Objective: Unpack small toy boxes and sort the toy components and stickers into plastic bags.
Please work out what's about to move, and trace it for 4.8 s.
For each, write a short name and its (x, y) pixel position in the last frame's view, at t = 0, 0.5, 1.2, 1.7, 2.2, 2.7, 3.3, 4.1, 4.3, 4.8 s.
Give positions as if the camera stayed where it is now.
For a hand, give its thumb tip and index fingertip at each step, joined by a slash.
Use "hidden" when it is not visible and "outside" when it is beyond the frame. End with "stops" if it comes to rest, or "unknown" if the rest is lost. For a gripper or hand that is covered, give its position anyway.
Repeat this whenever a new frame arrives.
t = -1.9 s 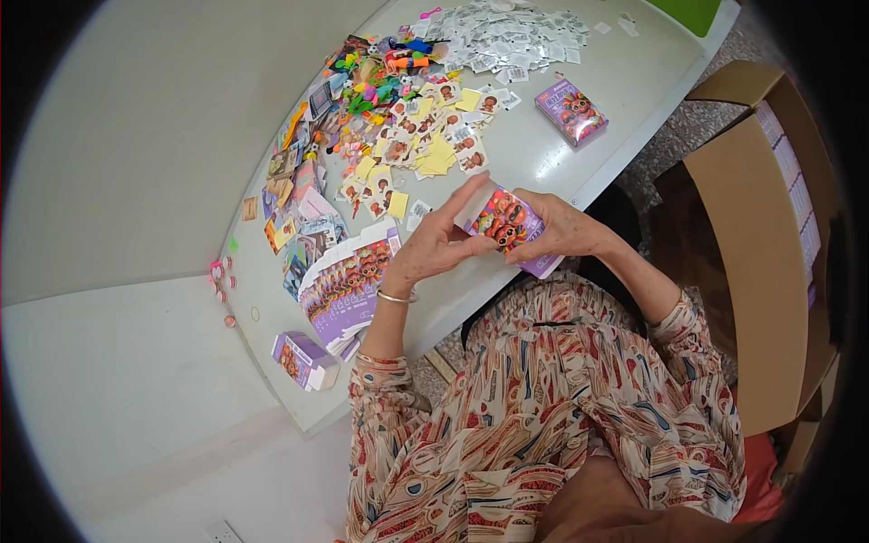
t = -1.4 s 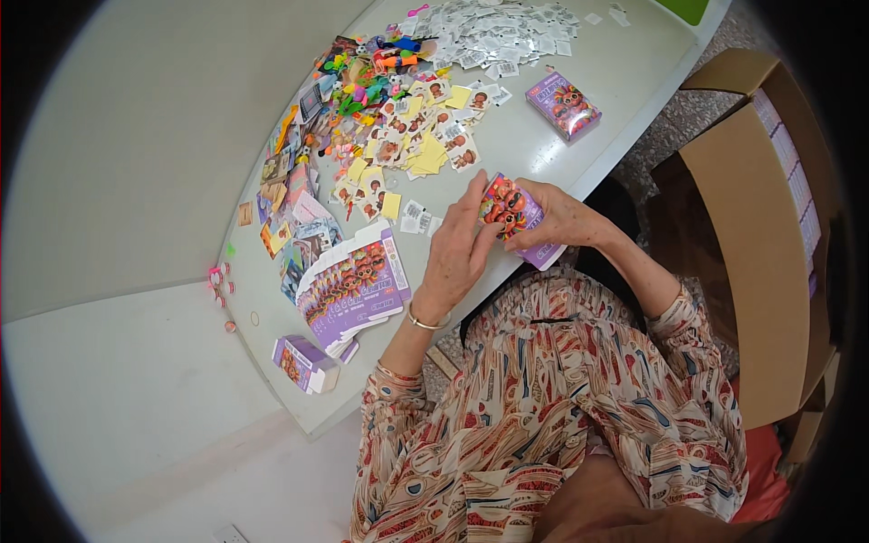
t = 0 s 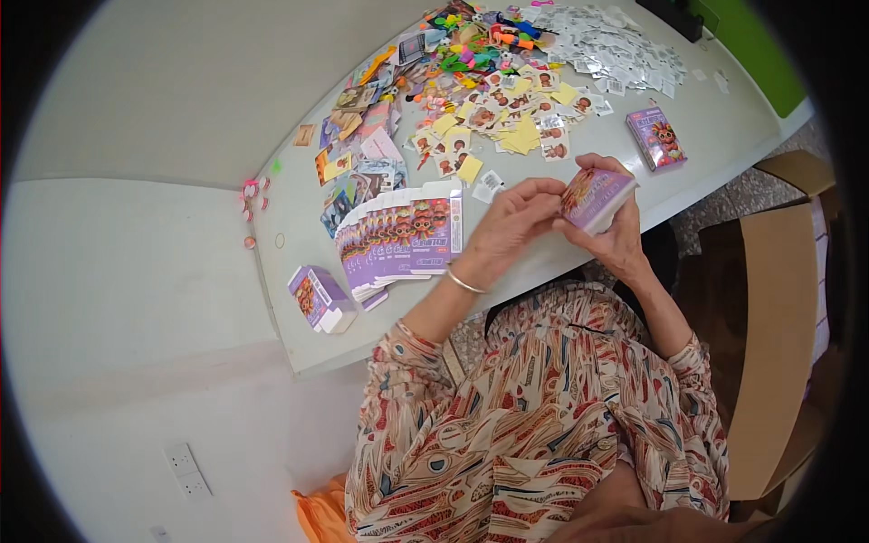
purple toy box: (595, 198) (585, 183) (554, 174) (565, 178) (606, 157) (602, 165) stops
purple toy box: (436, 229) (436, 229) (436, 229) (436, 229) (438, 229) (514, 190) (558, 217) (568, 228) (566, 230) (564, 237)
pale blue picture card: hidden (388, 171) (502, 115) (562, 152) hidden hidden hidden hidden hidden hidden
left hand: (540, 191)/(545, 177) (382, 184)/(376, 160) (490, 129)/(475, 122) (538, 170)/(535, 150) (446, 248)/(433, 198) (510, 170)/(501, 170) (529, 210)/(531, 183) (543, 220)/(540, 184) (536, 204)/(539, 189) (528, 213)/(535, 203)
right hand: (564, 234)/(595, 157) (566, 210)/(598, 152) (546, 205)/(578, 152) (547, 203)/(585, 157) (547, 203)/(577, 147) (492, 233)/(538, 161) (534, 243)/(557, 198) (544, 259)/(561, 212) (546, 263)/(562, 216) (547, 272)/(566, 227)

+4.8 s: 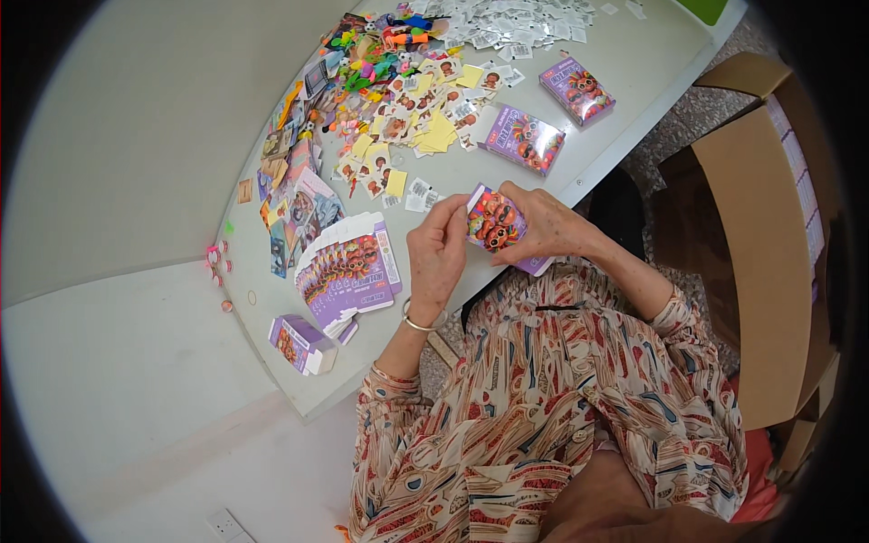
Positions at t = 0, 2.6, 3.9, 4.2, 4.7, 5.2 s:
purple toy box: (502, 225) (495, 193) (504, 198) (499, 191) (500, 205) (500, 205)
small silver packet: hidden (442, 179) (462, 193) (460, 188) (467, 176) (476, 179)
left hand: (462, 210)/(467, 197) (424, 187)/(422, 175) (435, 188)/(435, 172) (429, 182)/(429, 169) (410, 186)/(405, 175) (412, 191)/(408, 179)
right hand: (499, 263)/(507, 210) (513, 226)/(519, 172) (515, 235)/(523, 178) (493, 208)/(503, 157) (483, 185)/(502, 195) (485, 186)/(505, 198)

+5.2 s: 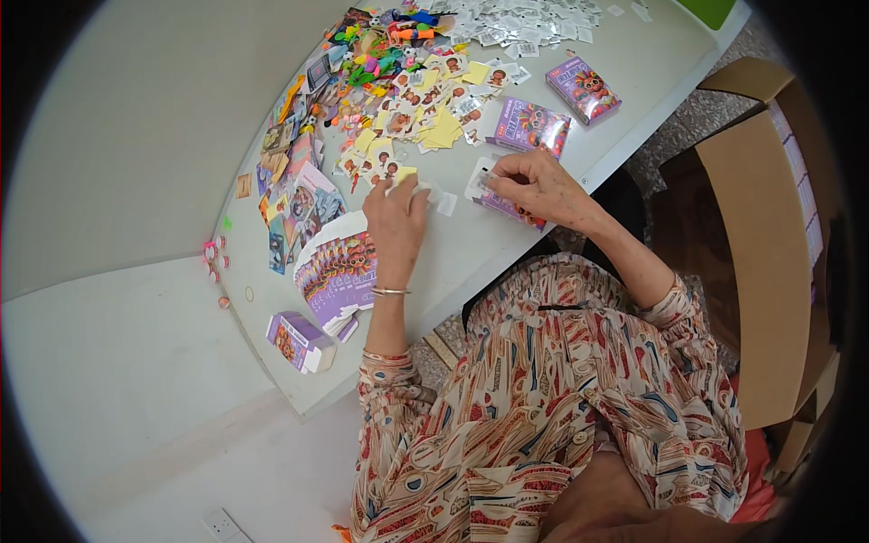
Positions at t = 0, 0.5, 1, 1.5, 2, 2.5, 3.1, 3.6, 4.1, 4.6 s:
purple toy box: (505, 202) (505, 202) (510, 189) (518, 183) (497, 189) (504, 182) (507, 177) (504, 181) (510, 178) (503, 173)
pink picture card: hidden hidden hidden hidden (307, 182) (313, 179) (443, 151) (491, 164) hidden hidden
left hand: (416, 187)/(413, 175) (459, 186)/(452, 175) (474, 186)/(472, 179) (413, 182)/(394, 178) (459, 181)/(459, 171) (322, 182)/(301, 202) (400, 158)/(382, 142) (467, 173)/(469, 156) (456, 142)/(460, 127) (401, 121)/(397, 119)
right hand: (491, 183)/(511, 196) (491, 182)/(510, 194) (516, 226)/(524, 164) (510, 213)/(533, 153) (498, 218)/(509, 154) (495, 212)/(518, 146) (498, 207)/(524, 146) (498, 211)/(522, 151) (503, 211)/(530, 149) (498, 206)/(525, 143)

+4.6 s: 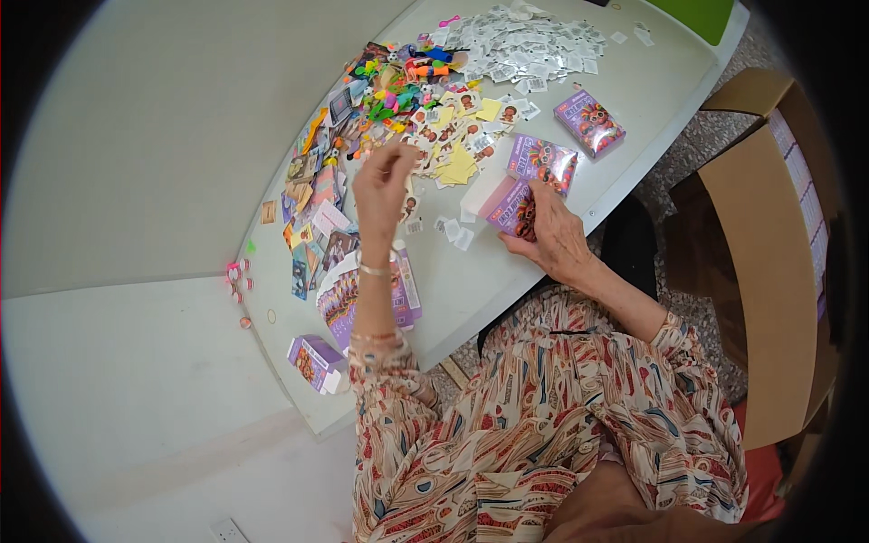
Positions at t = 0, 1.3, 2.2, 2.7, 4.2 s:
left hand: (414, 160)/(410, 157) (358, 210)/(357, 211) (376, 216)/(370, 218) (370, 215)/(366, 218) (509, 217)/(504, 191)

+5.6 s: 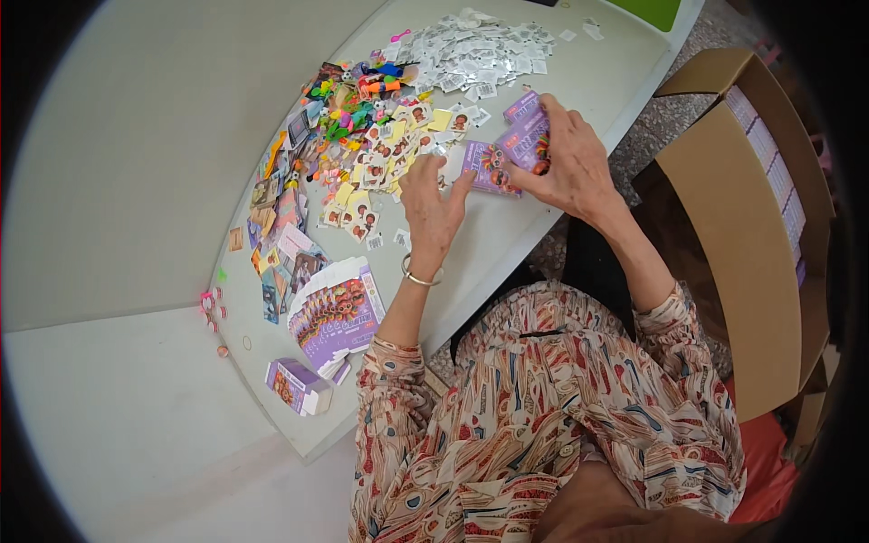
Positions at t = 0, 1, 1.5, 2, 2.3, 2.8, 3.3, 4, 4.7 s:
purple toy box: (490, 168) (488, 202) (508, 201) (503, 244) (503, 233) (500, 206) (487, 206) (467, 193) (459, 192)
purple toy box: (527, 143) (546, 119) stops
small silver packet: hidden hidden (412, 239) (390, 233) (482, 247) hidden hidden hidden hidden
left hand: (476, 181)/(446, 161) (475, 213)/(470, 210) (417, 246)/(398, 231) (392, 234)/(388, 236) (462, 248)/(459, 231) (456, 164)/(458, 153) (439, 114)/(427, 120) (406, 159)/(408, 149) (320, 138)/(322, 136)
right hand: (517, 160)/(548, 91) (488, 239)/(499, 165) (490, 242)/(516, 165) (484, 263)/(504, 202) (486, 259)/(501, 199) (483, 239)/(504, 176) (478, 238)/(499, 174) (465, 221)/(481, 166) (455, 224)/(472, 166)

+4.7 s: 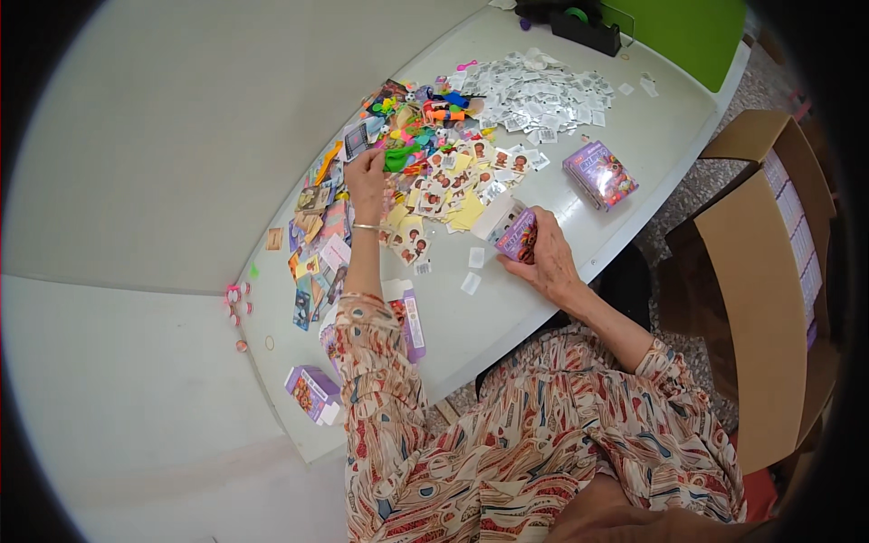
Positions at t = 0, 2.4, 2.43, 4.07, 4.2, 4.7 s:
purple toy box: (515, 232) (517, 236) (517, 236) (542, 250) (540, 246) (537, 268)
green plastic toy: (396, 159) (518, 206) (518, 204) hidden hidden hidden
left hand: (380, 155)/(382, 153) (507, 217)/(508, 198) (508, 218)/(509, 199) (520, 236)/(522, 224) (492, 242)/(490, 226) (528, 261)/(525, 236)
right hand: (504, 261)/(528, 208) (506, 261)/(531, 203) (506, 261)/(531, 204) (522, 276)/(559, 217) (523, 276)/(559, 214) (526, 285)/(541, 230)

